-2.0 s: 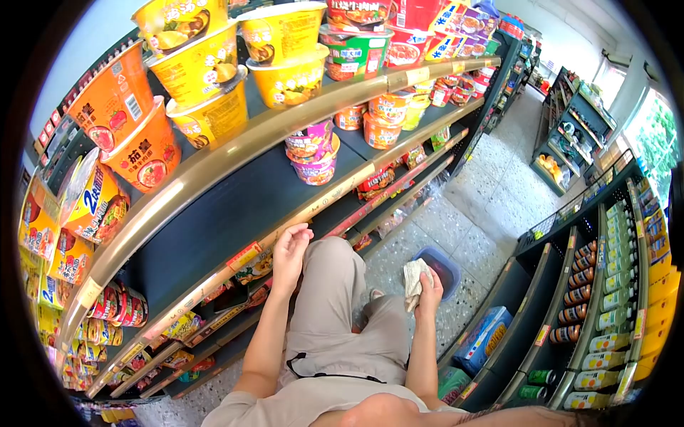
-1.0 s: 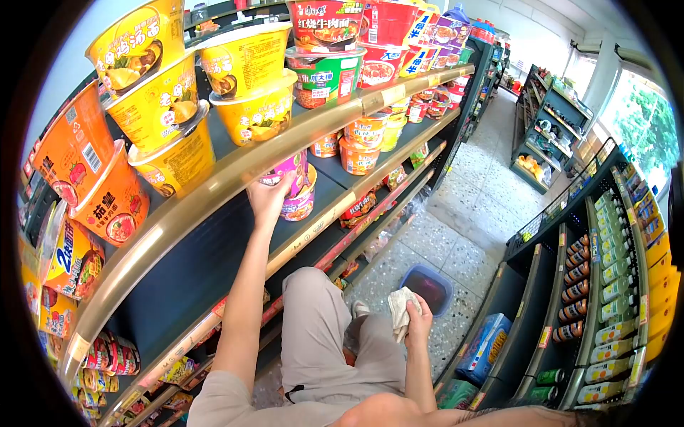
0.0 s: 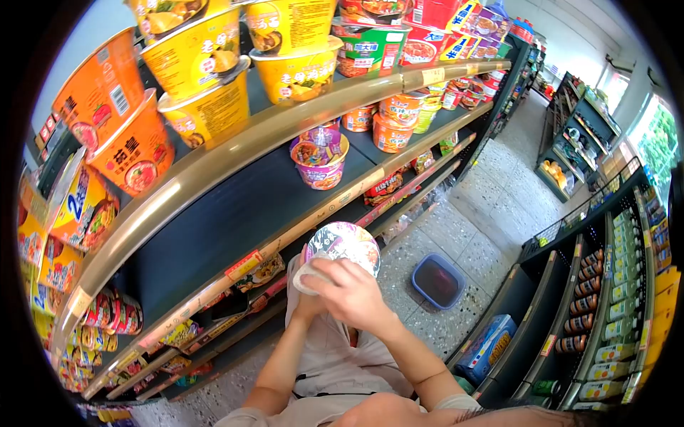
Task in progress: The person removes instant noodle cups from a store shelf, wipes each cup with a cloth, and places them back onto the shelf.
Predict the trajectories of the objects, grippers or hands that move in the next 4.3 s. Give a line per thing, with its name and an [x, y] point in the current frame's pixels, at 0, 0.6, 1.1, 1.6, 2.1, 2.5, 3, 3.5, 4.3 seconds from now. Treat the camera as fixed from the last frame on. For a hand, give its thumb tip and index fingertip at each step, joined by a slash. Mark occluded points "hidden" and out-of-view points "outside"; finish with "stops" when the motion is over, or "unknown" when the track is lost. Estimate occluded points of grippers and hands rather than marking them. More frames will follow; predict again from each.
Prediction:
white cloth: [307, 280] [359, 215] [340, 251] [377, 270] [394, 295] [408, 295] [384, 338] [371, 360] [381, 312]
magenta noodle cup with black label: [342, 252] [347, 250] [344, 247] [315, 282] [310, 286] [332, 277] [326, 306] [305, 329] [322, 284]
left hand: [336, 284]/[324, 258] [354, 278]/[314, 236] [356, 278]/[318, 239] [335, 314]/[293, 277] [334, 320]/[297, 286] [352, 313]/[303, 277] [344, 337]/[309, 301] [304, 347]/[282, 313] [318, 300]/[300, 278]
right hand: [328, 295]/[310, 278] [370, 222]/[361, 207] [355, 266]/[344, 251] [395, 276]/[389, 259] [408, 302]/[403, 289] [415, 306]/[412, 294] [395, 339]/[395, 330] [387, 362]/[382, 358] [390, 314]/[389, 300]

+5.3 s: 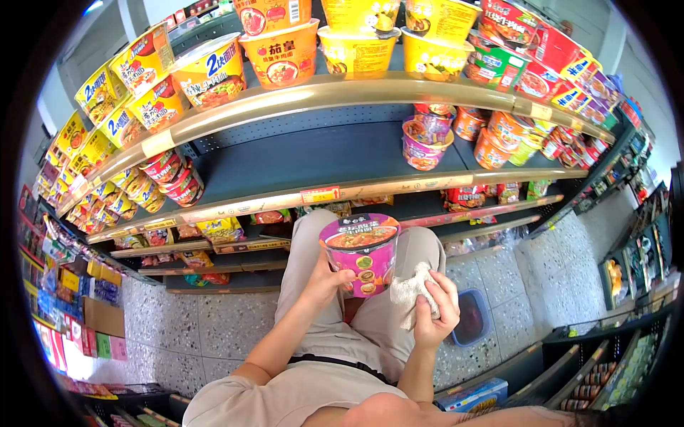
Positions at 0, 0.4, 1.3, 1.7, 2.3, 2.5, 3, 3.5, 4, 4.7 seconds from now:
white cloth: [411, 294] [377, 312] [337, 252] [366, 260] [403, 245] [379, 258] [340, 270] [330, 280] [383, 257] [356, 254]
magenta noodle cup with black label: [360, 254] [334, 269] [317, 249] [315, 251] [321, 257] [321, 253] [315, 249] [318, 248] [314, 255] [322, 260]
left hand: [352, 273]/[343, 240] [314, 280]/[321, 255] [314, 258]/[307, 231] [308, 259]/[301, 234] [315, 268]/[305, 238] [308, 260]/[307, 235] [305, 255]/[301, 233] [303, 257]/[307, 236] [286, 263]/[301, 241] [297, 268]/[315, 245]
right hand: [420, 297]/[427, 283] [389, 315]/[393, 303] [346, 265]/[336, 249] [374, 267]/[372, 254] [403, 250]/[407, 234] [385, 267]/[387, 251] [348, 281]/[342, 267] [334, 300]/[322, 293] [387, 265]/[387, 251] [362, 261]/[360, 247]

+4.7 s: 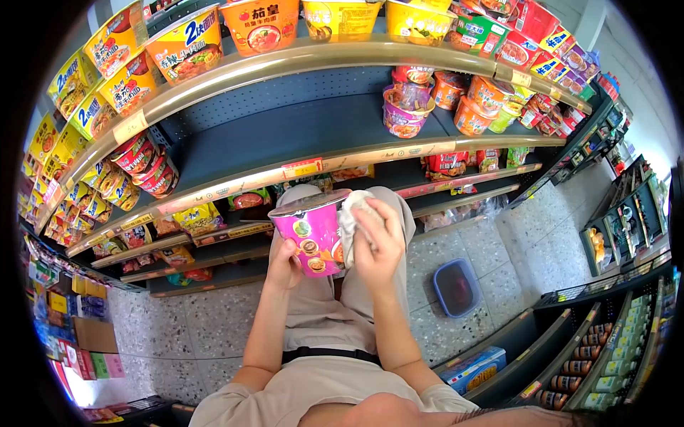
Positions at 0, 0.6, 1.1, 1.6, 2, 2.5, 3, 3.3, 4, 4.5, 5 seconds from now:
white cloth: [353, 219] [365, 233] [358, 226] [314, 238] [372, 218] [308, 240] [387, 220] [311, 245] [377, 230] [379, 240] [365, 233]
magenta noodle cup with black label: [313, 232] [317, 233] [315, 226] [320, 225] [315, 231] [319, 224] [316, 233] [315, 223] [313, 231] [329, 233] [326, 229]
left hand: [289, 242]/[304, 218] [277, 239]/[300, 218] [280, 230]/[301, 214] [312, 236]/[306, 213] [297, 236]/[299, 218] [312, 238]/[305, 216] [295, 238]/[300, 216] [294, 231]/[302, 216] [273, 231]/[299, 217] [291, 235]/[306, 212] [309, 237]/[305, 211]
right hand: [359, 227]/[356, 210] [364, 226]/[363, 214] [358, 233]/[360, 218] [318, 261]/[304, 249] [378, 223]/[381, 207] [316, 263]/[300, 250] [390, 223]/[391, 209] [320, 270]/[307, 257] [380, 228]/[381, 214] [378, 238]/[382, 222] [364, 247]/[365, 232]

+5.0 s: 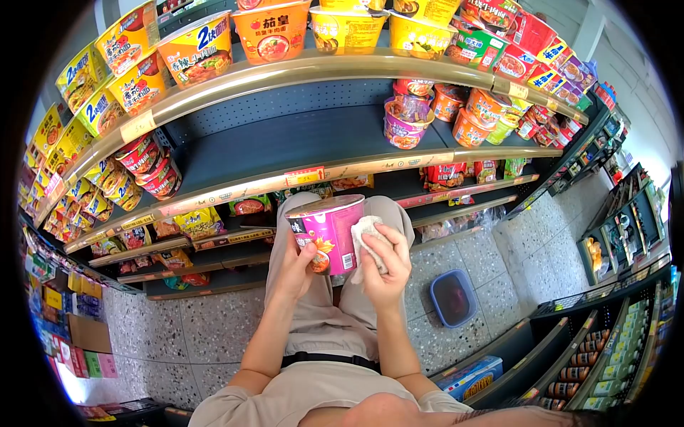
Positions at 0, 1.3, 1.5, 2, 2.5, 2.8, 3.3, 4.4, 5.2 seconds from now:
white cloth: [366, 238] [317, 251] [331, 246] [359, 240] [336, 252] [363, 246] [369, 252] [321, 244] [317, 253]
magenta noodle cup with black label: [327, 235] [324, 230] [318, 229] [312, 229] [307, 225] [309, 238] [322, 241] [321, 228] [314, 230]
left hand: [311, 241]/[307, 217] [312, 240]/[299, 218] [307, 244]/[294, 220] [289, 238]/[292, 217] [287, 239]/[285, 219] [268, 247]/[292, 229] [285, 248]/[298, 222] [321, 252]/[302, 223] [296, 247]/[304, 226]
right hand: [364, 253]/[366, 238] [325, 273]/[311, 264] [335, 265]/[326, 252] [365, 253]/[366, 238] [345, 261]/[340, 247] [366, 240]/[368, 227] [370, 247]/[372, 232] [322, 267]/[312, 255] [322, 276]/[310, 266]

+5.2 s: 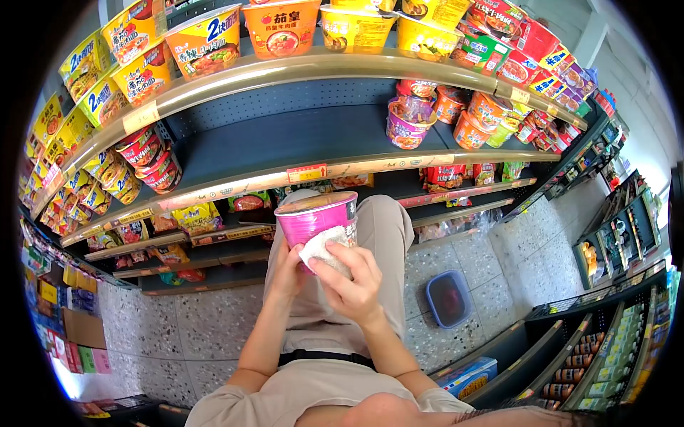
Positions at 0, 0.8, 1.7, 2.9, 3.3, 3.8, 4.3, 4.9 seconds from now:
white cloth: [323, 249] [337, 236] [331, 231] [344, 234] [300, 181] [249, 146] [233, 154] [230, 158]
magenta noodle cup with black label: [317, 226] [312, 240] [311, 218] [293, 228] [249, 170] [211, 138] [202, 146] [202, 148]
left hand: [300, 243]/[307, 223] [281, 252]/[306, 227] [277, 230]/[313, 217] [268, 252]/[279, 216] [227, 190]/[223, 159] [194, 151]/[198, 140] [186, 155]/[189, 143] [187, 155]/[188, 144]
right hand: [326, 272]/[316, 262] [338, 263]/[330, 249] [324, 255]/[319, 241] [334, 224]/[328, 205] [288, 168]/[282, 153] [242, 137]/[241, 122] [231, 154]/[223, 135] [230, 157]/[223, 140]

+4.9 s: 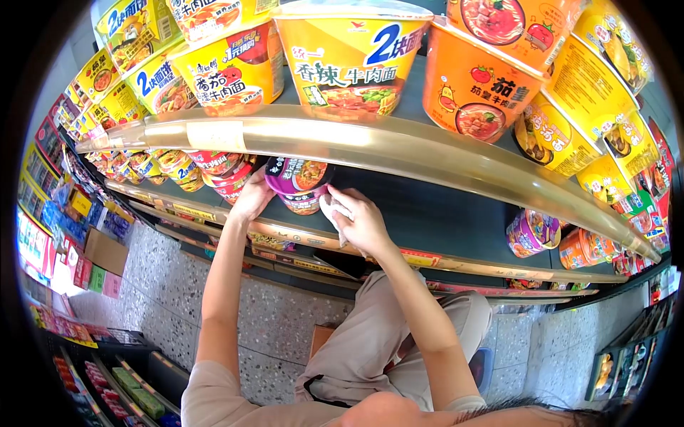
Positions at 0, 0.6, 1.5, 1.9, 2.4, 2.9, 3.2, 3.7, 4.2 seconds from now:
white cloth: [335, 215] [450, 239] [553, 271] [539, 265] [534, 277] [483, 350] [454, 393] [431, 395] [465, 391]
purple and yellow noodle cup: [532, 233] [532, 233] [532, 233] [533, 230] [525, 229] [439, 301] [415, 331] [412, 358] [416, 359]
left hand: [275, 175]/[279, 158] [276, 178]/[275, 162] [483, 242]/[486, 203] [531, 254]/[528, 201] [525, 260]/[520, 207] [437, 344]/[426, 289] [415, 372]/[393, 315] [407, 390]/[394, 343] [406, 396]/[399, 341]
right hand: [335, 212]/[331, 186] [454, 236]/[460, 216] [566, 272]/[572, 268] [552, 260]/[555, 254] [541, 270]/[551, 258] [485, 349]/[495, 335] [446, 401]/[457, 398] [431, 403]/[435, 400] [461, 403]/[472, 397]

